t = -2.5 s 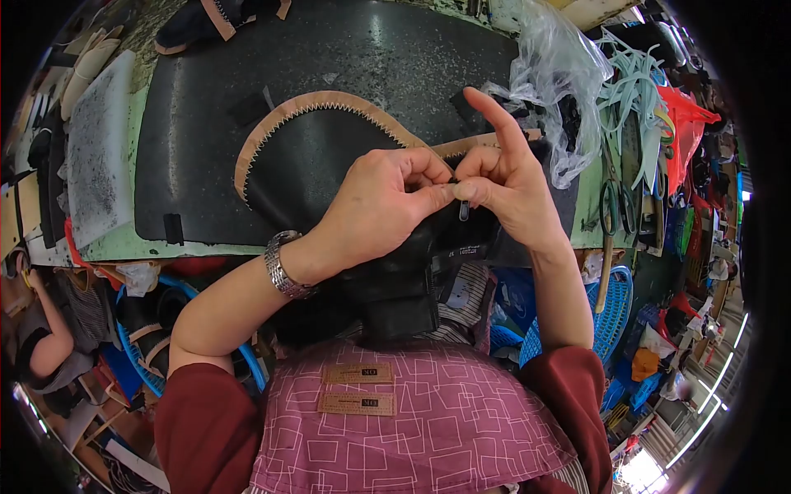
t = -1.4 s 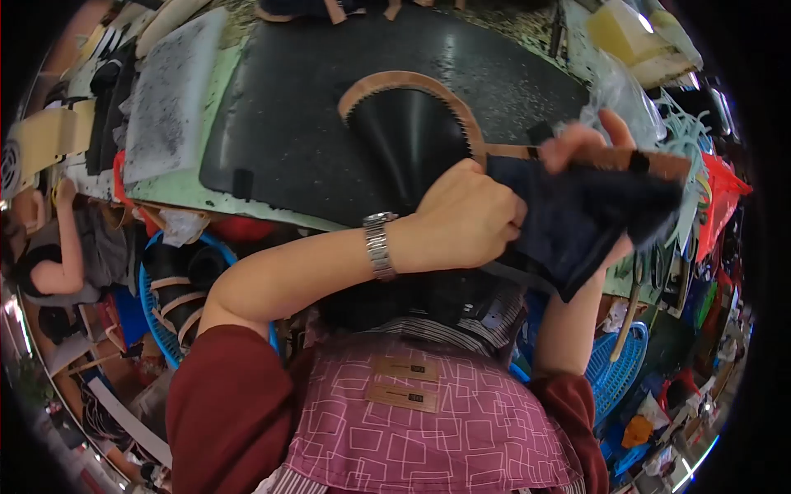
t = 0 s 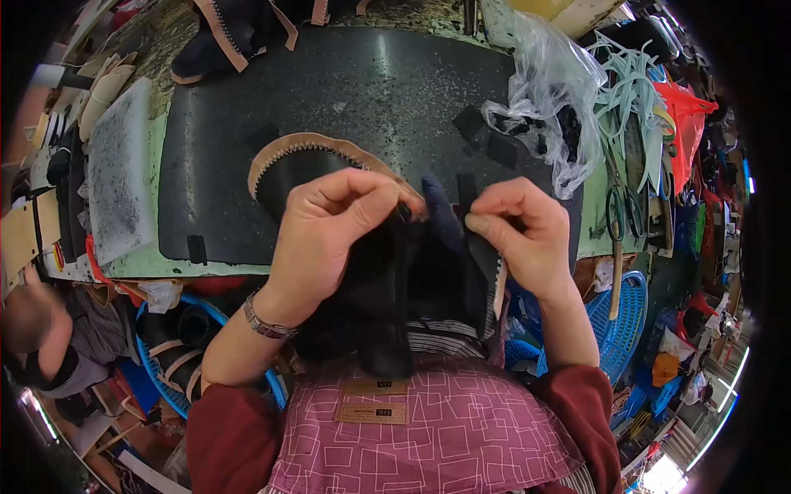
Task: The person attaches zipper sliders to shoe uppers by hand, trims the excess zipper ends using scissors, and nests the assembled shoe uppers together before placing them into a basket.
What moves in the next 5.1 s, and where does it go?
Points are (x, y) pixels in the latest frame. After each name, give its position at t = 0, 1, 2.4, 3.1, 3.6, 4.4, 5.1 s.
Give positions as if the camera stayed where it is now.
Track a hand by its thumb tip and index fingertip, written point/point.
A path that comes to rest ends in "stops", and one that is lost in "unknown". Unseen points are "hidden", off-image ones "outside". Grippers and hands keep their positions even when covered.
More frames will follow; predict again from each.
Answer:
black shoe upper with tan trim: (371, 259) (362, 265) (403, 195) (364, 267) (382, 296) (355, 301) (358, 309)
green-handled scissors: (620, 198) (620, 198) (620, 198) (620, 198) (621, 188) (535, 290) (514, 287)
small dark zipper slider: (404, 212) (422, 240) (542, 160) hidden hidden hidden hidden
left hand: (401, 200)/(412, 201) (423, 218)/(422, 221) (291, 285)/(310, 232) (242, 227)/(266, 201) (446, 250)/(448, 247) (416, 264)/(413, 264) (438, 255)/(421, 267)
right hand: (469, 223)/(473, 202) (435, 267)/(443, 229) (522, 213)/(563, 133) (538, 333)/(531, 313) (619, 203)/(633, 184) (533, 342)/(569, 282) (518, 339)/(552, 286)

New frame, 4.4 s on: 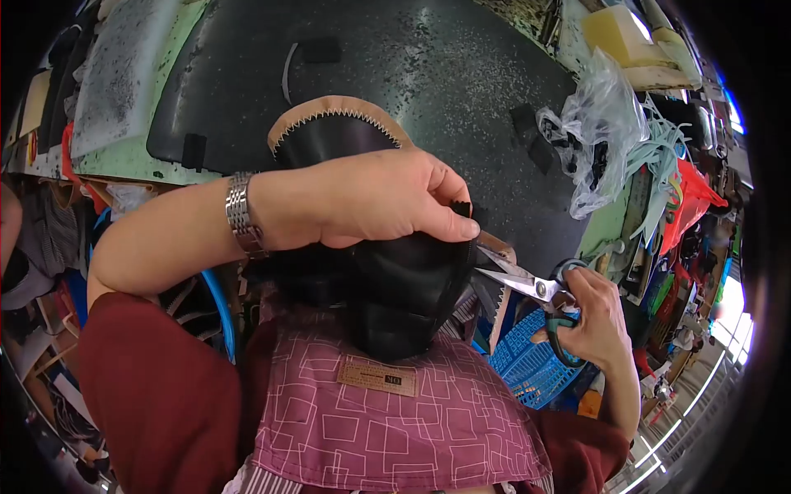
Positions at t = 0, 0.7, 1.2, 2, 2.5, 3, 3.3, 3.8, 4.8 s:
black shoe upper with tan trim: (389, 253) (392, 264) (381, 251) outside outside stops
black shoe upper with tan trim: hidden hidden hidden (353, 252) (367, 262) (466, 256) (438, 147) (438, 183) (436, 174)
green-handled scissors: (544, 291) (533, 282) (517, 328) (614, 247) stops
left hand: (470, 232)/(458, 231) (497, 230)/(471, 237) (522, 230)/(445, 229) outside (296, 287)/(325, 265) (238, 372)/(231, 340) (425, 260)/(430, 263) (496, 195)/(516, 168) (486, 198)/(480, 188)
right hand: (530, 339)/(572, 293) (525, 332)/(563, 292) (512, 354)/(551, 309) (576, 268)/(595, 249) (442, 310)/(449, 269) (529, 310)/(529, 279) (516, 204)/(498, 163) (499, 197)/(495, 179) (583, 156)/(583, 146)

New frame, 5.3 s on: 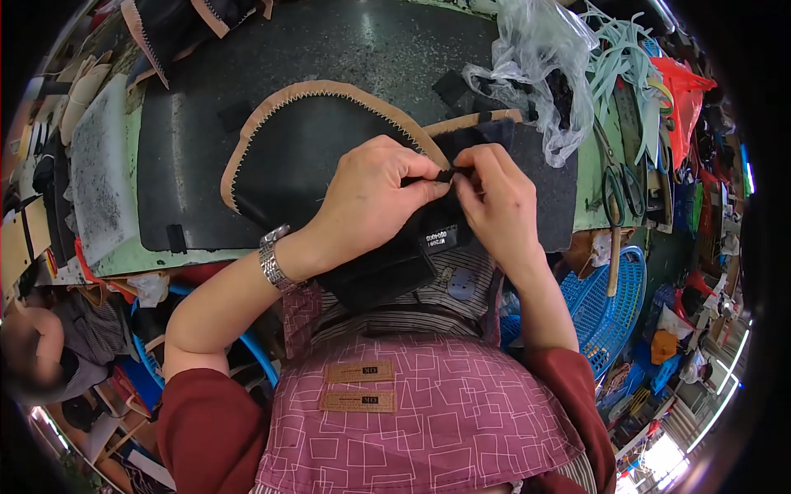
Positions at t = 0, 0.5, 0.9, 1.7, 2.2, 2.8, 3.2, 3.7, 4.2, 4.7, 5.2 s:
black shoe upper with tan trim: (352, 191) (344, 193) (343, 192) (379, 198) (340, 220) (350, 225) (349, 225) (344, 225) (345, 227) (335, 233) (329, 232)
small dark zipper slider: (455, 173) (466, 154) (451, 167) hidden hidden (416, 200) (376, 165) (382, 172) (390, 189) (397, 205) (396, 228)
left hand: (438, 192)/(436, 175) (440, 179)/(435, 174) (436, 169)/(432, 168) (384, 204)/(384, 201) (406, 190)/(415, 192) (398, 181)/(408, 186) (358, 141)/(375, 144) (366, 148)/(379, 152) (380, 162)/(390, 162) (395, 173)/(400, 185) (392, 179)/(395, 196)
right hand: (465, 177)/(463, 165) (478, 145)/(464, 131) (456, 163)/(449, 144) (504, 158)/(508, 138) (402, 113)/(428, 108) (440, 158)/(444, 152) (427, 208)/(442, 203) (442, 197)/(445, 203) (405, 198)/(417, 200) (395, 225)/(403, 195) (404, 239)/(409, 217)

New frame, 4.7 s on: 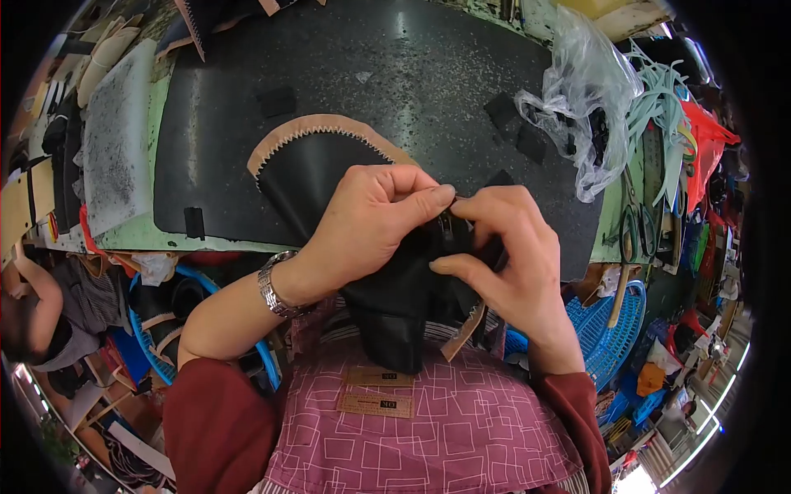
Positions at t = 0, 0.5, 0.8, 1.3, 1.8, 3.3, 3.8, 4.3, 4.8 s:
black shoe upper with tan trim: (383, 247) (377, 244) (377, 249) (421, 198) (482, 289) (378, 287) (374, 293) (374, 295) (361, 277)
green-handled scissors: (635, 222) (635, 222) (635, 222) (635, 222) (635, 222) (554, 260) (521, 285) (521, 287) (634, 245)
small dark zipper slider: (446, 226) (443, 249) (444, 246) (546, 274) (585, 238) hidden hidden hidden hidden
left hand: (450, 194)/(450, 205) (445, 199)/(443, 215) (448, 196)/(444, 217) (343, 58)/(385, 56) (409, 336)/(438, 273) (445, 247)/(440, 248) (462, 259)/(456, 247) (462, 249)/(452, 250) (536, 233)/(448, 257)
right hand: (447, 248)/(461, 220) (448, 260)/(459, 241) (450, 254)/(461, 237) (541, 267)/(561, 262) (560, 270)/(625, 144) (559, 309)/(580, 251) (542, 337)/(561, 271) (542, 339)/(565, 281) (601, 259)/(622, 249)

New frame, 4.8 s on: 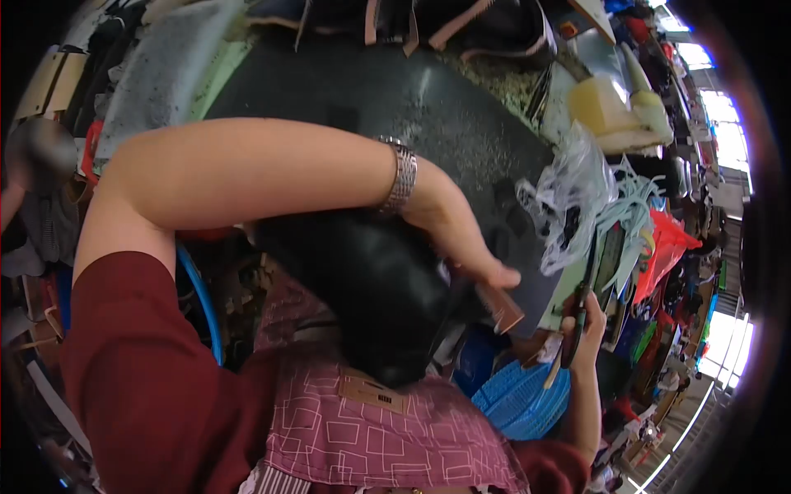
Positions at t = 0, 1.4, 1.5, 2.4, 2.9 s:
black shoe upper with tan trim: (377, 284) (335, 16) (283, 36) (145, 393) (139, 392)
stack of nested black shoe uppers: (451, 22) outside outside (113, 342) (110, 331)
left hand: (523, 276)/(444, 287) outside outside (113, 393)/(113, 367) (121, 413)/(127, 395)
right hand: (556, 313)/(572, 311) (543, 39)/(545, 37) (519, 2)/outside (142, 327)/(121, 312) (292, 344)/(261, 324)

